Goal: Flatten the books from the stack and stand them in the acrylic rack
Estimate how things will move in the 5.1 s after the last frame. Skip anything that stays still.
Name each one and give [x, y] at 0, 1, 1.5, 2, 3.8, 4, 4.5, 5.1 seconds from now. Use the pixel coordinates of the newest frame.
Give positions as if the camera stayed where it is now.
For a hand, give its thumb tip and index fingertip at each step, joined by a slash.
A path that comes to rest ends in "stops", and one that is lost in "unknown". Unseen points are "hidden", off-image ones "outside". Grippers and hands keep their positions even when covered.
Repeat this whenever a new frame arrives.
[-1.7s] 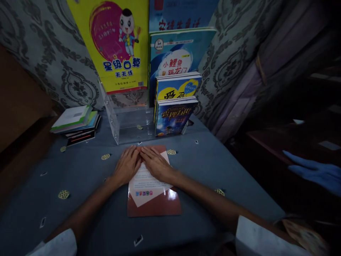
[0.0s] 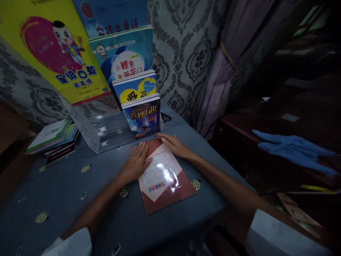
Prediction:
thin reddish-brown picture puzzle book: [161, 175] [160, 175] [162, 173] [164, 173] [165, 169] [162, 166] [165, 170] [164, 170]
left hand: [151, 158]/[148, 145] [162, 151]/[165, 142] [164, 149]/[166, 141] [165, 148]/[167, 140] [197, 208]/[208, 198] [193, 199]/[200, 180] [136, 155]/[138, 146] [133, 156]/[138, 149]
right hand: [161, 139]/[154, 134] [164, 135]/[157, 132] [167, 132]/[160, 131] [167, 133]/[160, 132] unknown

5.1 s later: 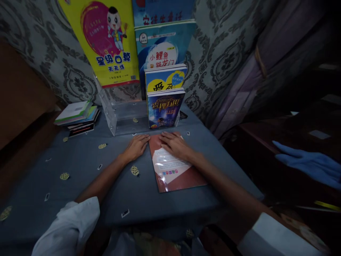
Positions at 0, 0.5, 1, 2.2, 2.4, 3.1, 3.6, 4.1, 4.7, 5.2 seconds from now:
left hand: [147, 143]/[152, 138] [147, 143]/[152, 138] [148, 143]/[152, 139] [153, 176]/[159, 165] [153, 201]/[163, 187] [156, 209]/[159, 201] [155, 207]/[165, 196] [153, 205]/[165, 194] [148, 158]/[151, 147] [160, 198]/[171, 187]
right hand: [162, 144]/[158, 138] [151, 178]/[144, 165] [154, 194]/[148, 174] [195, 192]/[197, 173] [195, 192]/[196, 173] [153, 190]/[148, 174] [152, 151]/[154, 140] [177, 152]/[177, 141] [183, 162]/[180, 151] [191, 165]/[184, 154]

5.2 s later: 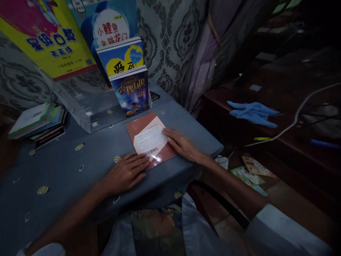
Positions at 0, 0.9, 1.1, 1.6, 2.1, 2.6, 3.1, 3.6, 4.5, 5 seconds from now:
left hand: [145, 175]/[153, 163] [130, 133]/[131, 127] [130, 134]/[132, 127] [130, 131]/[133, 129] [132, 129]/[132, 131] [135, 130]/[135, 128] [151, 125]/[152, 119] [156, 119]/[158, 116] [161, 125]/[163, 122] [167, 136]/[169, 131]
right hand: [168, 139]/[161, 132] [140, 135]/[132, 128] [133, 133]/[125, 126] [131, 132]/[128, 125] [139, 128]/[137, 121] [149, 123]/[146, 117] [152, 122]/[146, 116] [159, 116]/[152, 110] [167, 124]/[158, 120] [174, 133]/[164, 129]

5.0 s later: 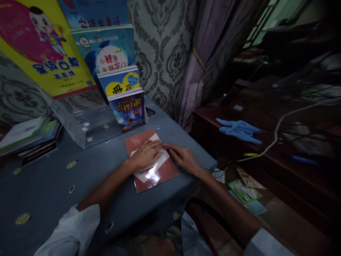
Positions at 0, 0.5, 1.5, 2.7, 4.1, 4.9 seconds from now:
thin reddish-brown picture puzzle book: [150, 159] [151, 160] [146, 147] [146, 148] [143, 147] [148, 151]
left hand: [163, 152]/[164, 147] [170, 169]/[166, 149] [161, 149]/[159, 137] [176, 175]/[174, 155] [142, 192]/[143, 180] [133, 159]/[134, 155]
right hand: [169, 150]/[160, 145] [170, 156]/[161, 149] [162, 144]/[154, 138] [178, 160]/[167, 154] [137, 182]/[127, 172] [123, 151]/[118, 148]

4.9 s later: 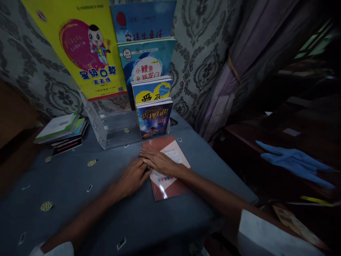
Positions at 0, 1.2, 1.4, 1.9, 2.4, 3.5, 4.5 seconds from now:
thin reddish-brown picture puzzle book: [168, 165] [175, 177] [175, 178] [183, 209] [188, 241] [170, 161] [173, 174]
left hand: [151, 171]/[152, 167] [150, 163]/[154, 154] [150, 163]/[153, 154] [151, 188]/[157, 175] [154, 209]/[162, 193] [151, 176]/[151, 182] [148, 159]/[151, 155]
right hand: [142, 160]/[137, 156] [169, 155]/[165, 145] [173, 155]/[170, 146] [207, 213]/[194, 192] outside/[217, 248] [186, 158]/[185, 157] [169, 162]/[166, 158]

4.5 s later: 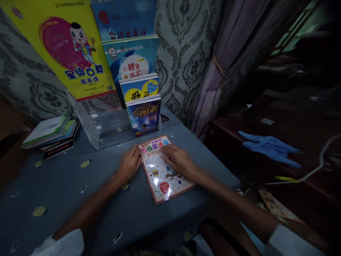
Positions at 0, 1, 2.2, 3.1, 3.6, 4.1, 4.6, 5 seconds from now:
left hand: [142, 156]/[144, 152] [142, 156]/[144, 152] [171, 149]/[171, 141] [181, 165]/[183, 155] [186, 174]/[188, 162] [188, 177]/[189, 165] [198, 194]/[200, 178] [204, 212]/[205, 191]
right hand: [161, 156]/[158, 153] [156, 149]/[152, 141] [172, 130]/[161, 133] [169, 132]/[161, 136] [171, 134]/[164, 139] [188, 148]/[175, 153] [197, 160]/[183, 166] [204, 177]/[187, 175]

